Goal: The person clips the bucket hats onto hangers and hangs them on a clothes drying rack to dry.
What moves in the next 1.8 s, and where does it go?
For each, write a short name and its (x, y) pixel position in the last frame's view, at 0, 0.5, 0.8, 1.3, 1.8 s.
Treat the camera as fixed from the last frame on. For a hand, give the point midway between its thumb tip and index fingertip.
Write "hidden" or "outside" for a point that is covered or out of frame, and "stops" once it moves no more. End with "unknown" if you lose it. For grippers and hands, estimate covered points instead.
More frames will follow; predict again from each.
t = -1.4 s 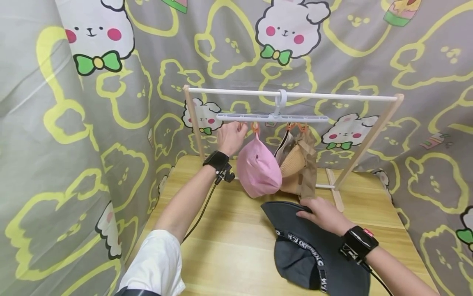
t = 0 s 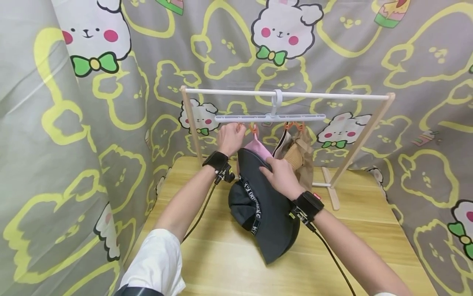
black bucket hat with lettered band: (262, 207) (253, 197) (251, 194) (240, 190) (230, 192)
right hand: (265, 170) (252, 153) (250, 151) (246, 151) (233, 159)

